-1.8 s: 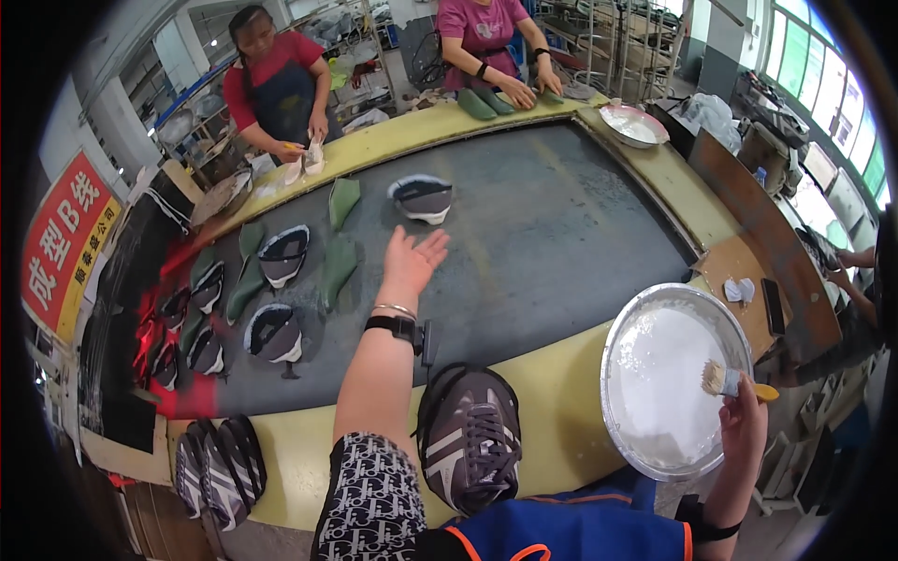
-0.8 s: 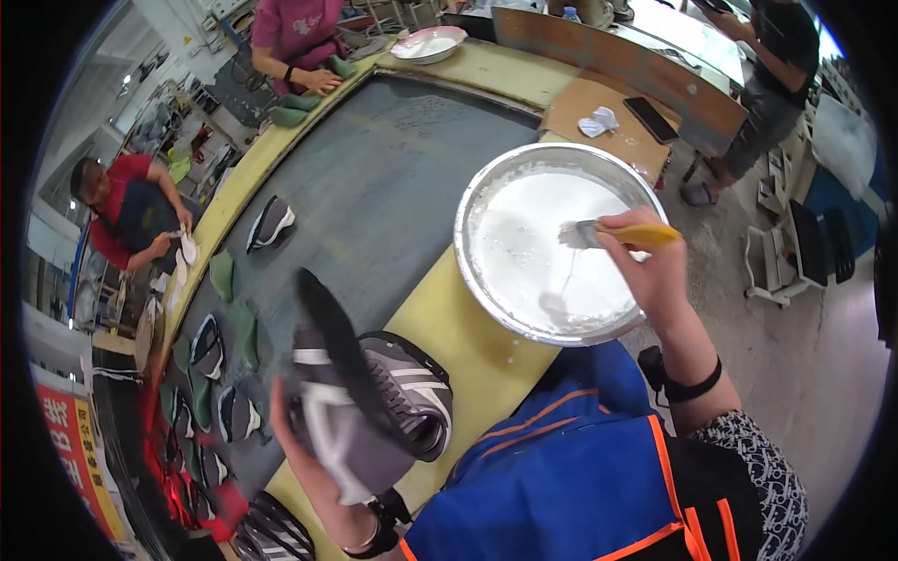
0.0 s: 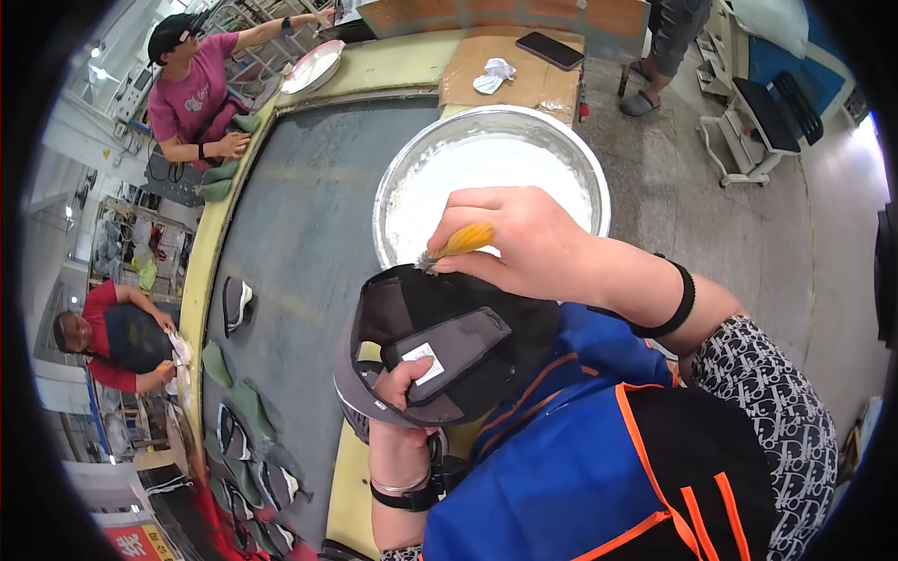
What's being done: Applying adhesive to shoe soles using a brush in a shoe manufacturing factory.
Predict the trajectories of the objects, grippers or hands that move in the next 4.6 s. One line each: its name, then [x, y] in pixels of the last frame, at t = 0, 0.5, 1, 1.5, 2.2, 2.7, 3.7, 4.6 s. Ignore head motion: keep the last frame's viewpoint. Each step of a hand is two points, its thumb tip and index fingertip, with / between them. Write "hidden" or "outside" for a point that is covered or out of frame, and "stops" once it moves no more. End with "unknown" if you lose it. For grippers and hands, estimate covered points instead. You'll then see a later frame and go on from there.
yellow-handled glue brush: [457, 245] [487, 204] [500, 232] [479, 250] [459, 238] [462, 260] [525, 180] [527, 183]
gray and black shoe upper: [442, 346] [414, 353] [312, 355] [355, 322] [344, 348] [347, 384] [241, 336] [277, 388]
left hand: [410, 361]/[431, 356] [389, 366]/[384, 338] [339, 367]/[302, 343] [399, 350]/[399, 349] [365, 315]/[368, 300] [331, 316]/[299, 287] [276, 362]/[275, 344] [283, 414]/[277, 417]
right hand: [458, 257]/[458, 240] [475, 221]/[484, 211] [473, 254]/[482, 252] [463, 261]/[478, 253] [444, 263]/[467, 245] [452, 285]/[476, 275] [505, 187]/[502, 177] [531, 168]/[516, 167]

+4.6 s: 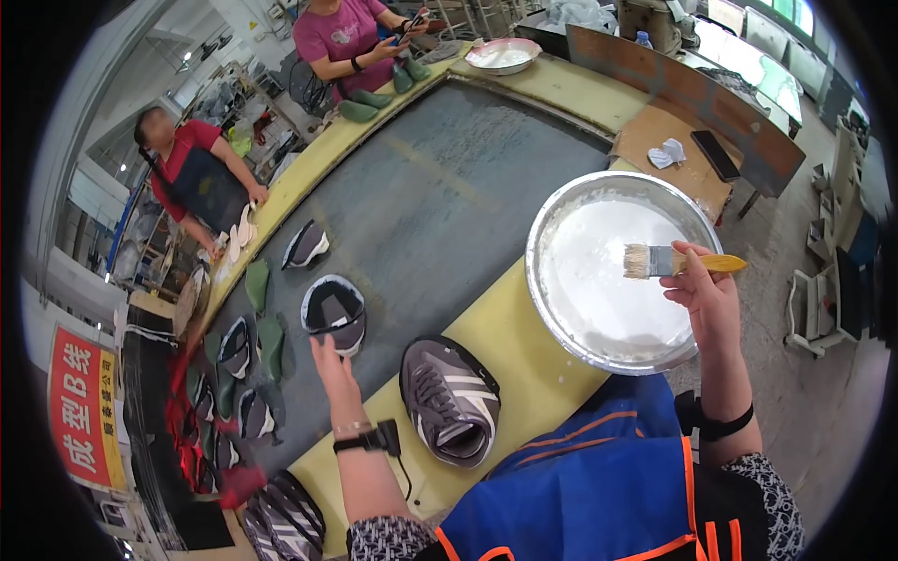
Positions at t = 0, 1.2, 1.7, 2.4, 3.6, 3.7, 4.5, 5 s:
yellow-handled glue brush: [681, 262] [670, 272] [640, 277] [641, 294] [644, 268] [642, 269] [647, 299] [678, 272]
gray and black shoe upper: [334, 314] [394, 333] stops
gray and black shoe upper: [449, 400] [510, 351] [533, 360] [530, 331] [507, 300] [507, 303] [517, 307] [519, 214]
left hand: [332, 341]/[319, 340] [482, 366]/[503, 361] [510, 370]/[519, 349] [517, 342]/[495, 318] [516, 285]/[513, 268] [525, 289]/[519, 266] [532, 264]/[521, 238] [522, 255]/[513, 234]
right hand: [691, 253]/[676, 245] [653, 282]/[660, 277] [628, 289]/[634, 280] [635, 298]/[632, 305] [623, 290]/[648, 281] [621, 287]/[646, 278] [638, 295]/[630, 320] [673, 264]/[672, 270]

